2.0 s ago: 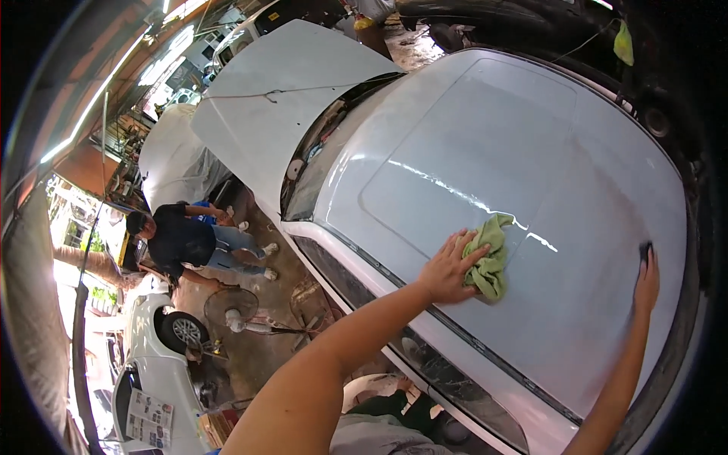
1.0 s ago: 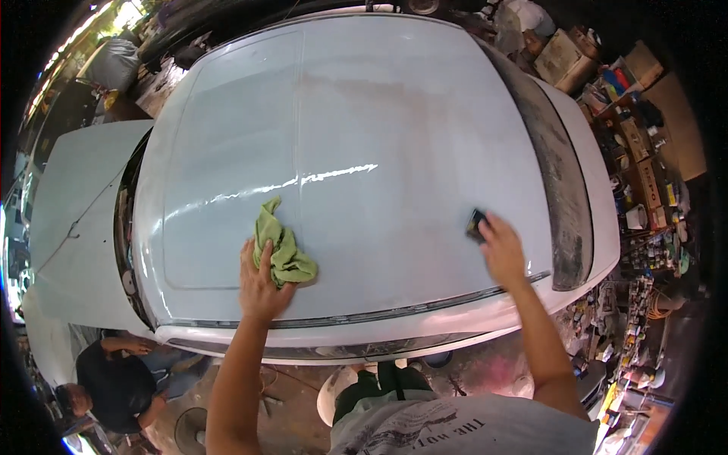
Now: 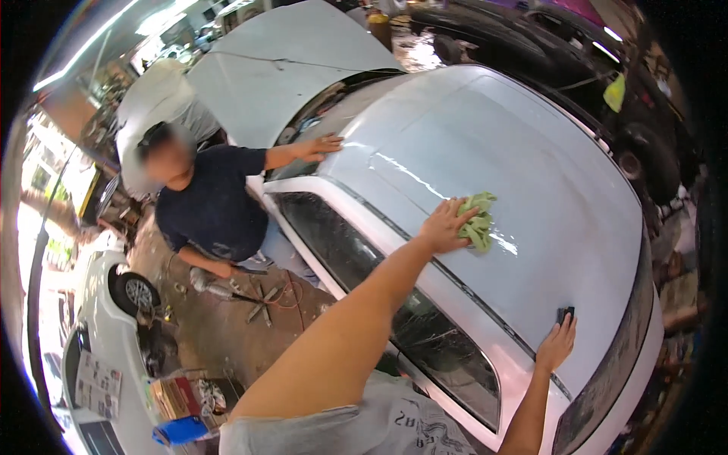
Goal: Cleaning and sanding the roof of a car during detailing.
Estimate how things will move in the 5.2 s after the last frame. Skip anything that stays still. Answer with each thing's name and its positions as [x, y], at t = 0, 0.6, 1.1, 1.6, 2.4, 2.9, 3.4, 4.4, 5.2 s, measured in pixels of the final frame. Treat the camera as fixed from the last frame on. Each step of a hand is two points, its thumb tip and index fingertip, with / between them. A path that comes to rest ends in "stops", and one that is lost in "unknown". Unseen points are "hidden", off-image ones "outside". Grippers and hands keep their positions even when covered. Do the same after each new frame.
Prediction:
left hand: [471, 242]/[475, 206] [463, 247]/[449, 212] [461, 245]/[447, 230] stops

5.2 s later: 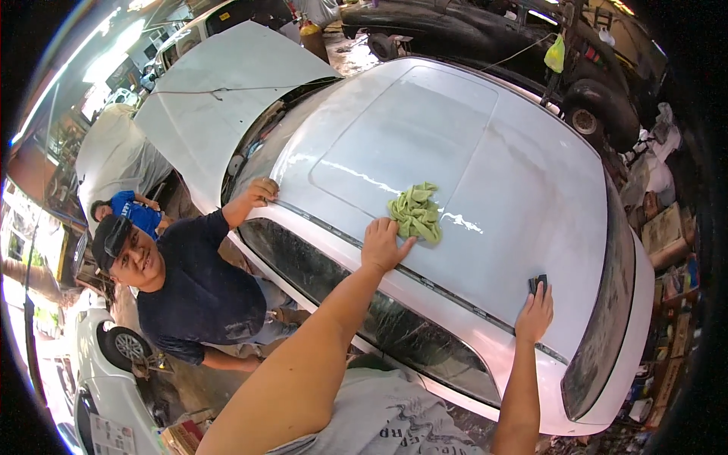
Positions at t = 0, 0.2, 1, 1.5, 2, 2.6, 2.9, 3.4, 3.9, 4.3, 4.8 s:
green cleaning cloth: [415, 213] [415, 213] [415, 213] [415, 213] [415, 213] [415, 213] [415, 213] [488, 257] [403, 218] [438, 227] [481, 268]
black sanding block with sandpaper: [538, 284] [538, 285] [538, 282] [538, 285] [537, 284] [539, 285] [537, 285] [536, 285] [536, 297] [540, 301] [506, 244]
left hand: [412, 239]/[397, 228] [412, 239]/[396, 229] [412, 239]/[397, 228] [411, 239]/[396, 228] [409, 240]/[393, 222] [409, 241]/[391, 209] [411, 235]/[390, 201] [485, 289]/[493, 278] [392, 231]/[397, 219] [437, 257]/[443, 241] [472, 285]/[480, 273]
right hand: [532, 297]/[542, 283] [532, 297]/[543, 283] [533, 296]/[543, 282] [531, 297]/[542, 283] [529, 298]/[540, 284] [528, 297]/[539, 284] [528, 294]/[539, 281] [531, 295]/[542, 282] [529, 300]/[543, 291] [534, 303]/[547, 299] [531, 245]/[547, 249]

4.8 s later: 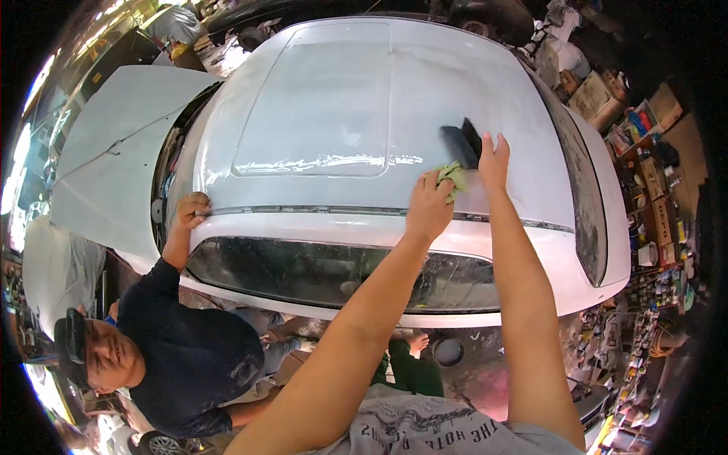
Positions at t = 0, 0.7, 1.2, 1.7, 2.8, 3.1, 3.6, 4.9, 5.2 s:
green cleaning cloth: [450, 177] [475, 168] [462, 179] [466, 176] [473, 180] [426, 139] [430, 161] [429, 192] [431, 253]
black sanding block with sandpaper: [464, 143] [425, 130] stops
left hand: [449, 200]/[452, 184] [477, 181]/[465, 158] [348, 211]/[339, 190] [396, 229]/[393, 218] [370, 200]/[359, 182] [378, 198]/[366, 182] stops
right hand: [485, 138]/[500, 137] [479, 191]/[482, 184] [456, 196]/[478, 179] [458, 195]/[482, 183] [459, 187]/[480, 168] [410, 152]/[440, 122] [420, 174]/[434, 160] [429, 163]/[432, 165] [425, 236]/[421, 220]

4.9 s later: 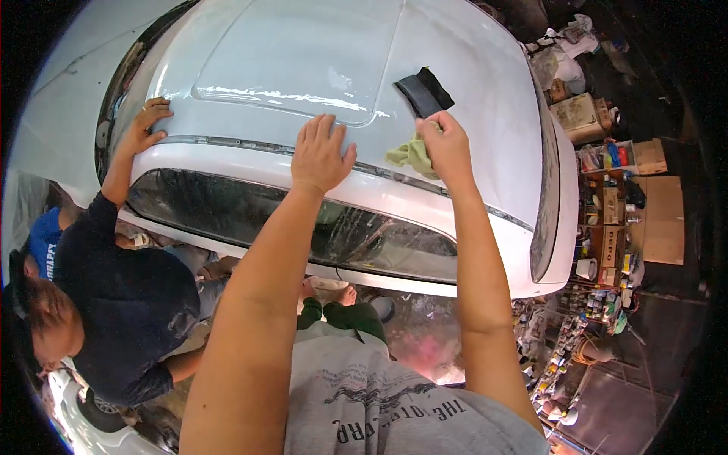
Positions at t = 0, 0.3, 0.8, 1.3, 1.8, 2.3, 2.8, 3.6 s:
green cleaning cloth: [412, 157] [395, 218] [430, 231] [413, 325] [382, 339] [391, 344] [387, 346] [389, 337]
left hand: [351, 145]/[343, 127] [351, 145]/[341, 126] [346, 144]/[338, 126] [317, 139]/[306, 136] [283, 110]/[262, 98] [281, 114]/[271, 118] [303, 138]/[289, 138] [282, 251]/[282, 235]
right hand: [420, 128]/[421, 130] [395, 200]/[392, 181] [438, 224]/[442, 199] [431, 319]/[428, 315] [399, 349]/[396, 354] [405, 359]/[403, 365] [406, 356]/[401, 361] [402, 348]/[402, 346]

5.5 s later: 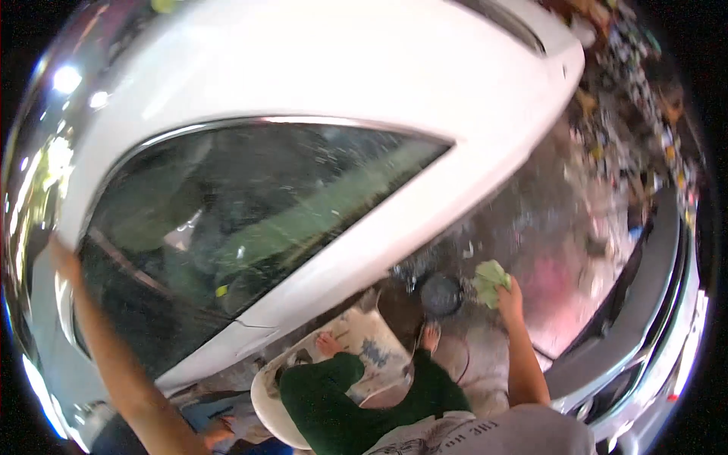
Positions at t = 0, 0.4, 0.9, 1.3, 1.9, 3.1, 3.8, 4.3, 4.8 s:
green cleaning cloth: [491, 282] outside [105, 171] [105, 171] [147, 130] [103, 226] [114, 121] [120, 160] [121, 153]
black sanding block with sandpaper: [99, 151] [99, 151] [99, 151] [99, 151] [99, 151] [99, 156] [124, 111] [147, 69] [156, 90]
left hand: [74, 233]/[67, 225] [98, 224]/[102, 230] [100, 228]/[100, 231] [95, 237]/[97, 238] [154, 151]/[152, 127] [114, 225]/[98, 217] [114, 133]/[105, 127] [128, 170]/[112, 166] [130, 160]/[116, 151]
right hand: [503, 287]/[505, 276] outside [107, 106]/[125, 84] [208, 26]/[231, 16] [240, 23]/[252, 12] [112, 170]/[116, 129] [128, 141]/[134, 134] [162, 68]/[173, 59] [173, 83]/[177, 79]

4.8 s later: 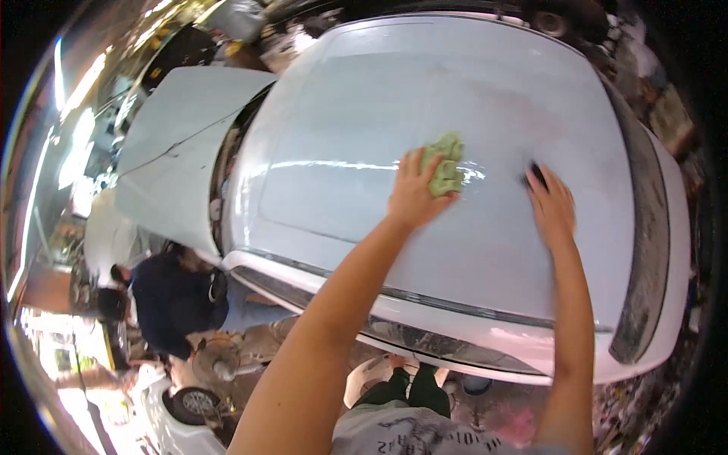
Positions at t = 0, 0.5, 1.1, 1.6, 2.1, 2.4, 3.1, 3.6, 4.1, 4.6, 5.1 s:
green cleaning cloth: [445, 165] [438, 161] [475, 161] [458, 165] [448, 164] [461, 160] [522, 180] [426, 177] [426, 176] [420, 176] [412, 175]
black sanding block with sandpaper: [537, 176] [568, 203] [642, 155] [585, 127] [559, 148] [590, 233] [588, 235] [605, 191] [608, 192] [584, 247] [584, 245]
left hand: [454, 196]/[441, 154] [452, 194]/[433, 149] [475, 197]/[459, 151] [465, 200]/[449, 154] [458, 198]/[442, 154] [467, 196]/[452, 153] [515, 197]/[515, 169] [438, 210]/[415, 168] [443, 212]/[421, 169] [437, 215]/[400, 171] [352, 249]/[321, 227]
right hand: [548, 185]/[547, 170] [579, 210]/[577, 192] [628, 161]/[629, 146] [593, 143]/[592, 129] [573, 163]/[571, 147] [587, 250]/[590, 228] [579, 252]/[585, 233] [601, 209]/[605, 192] [608, 208]/[611, 192] [581, 258]/[588, 237] [579, 254]/[586, 233]

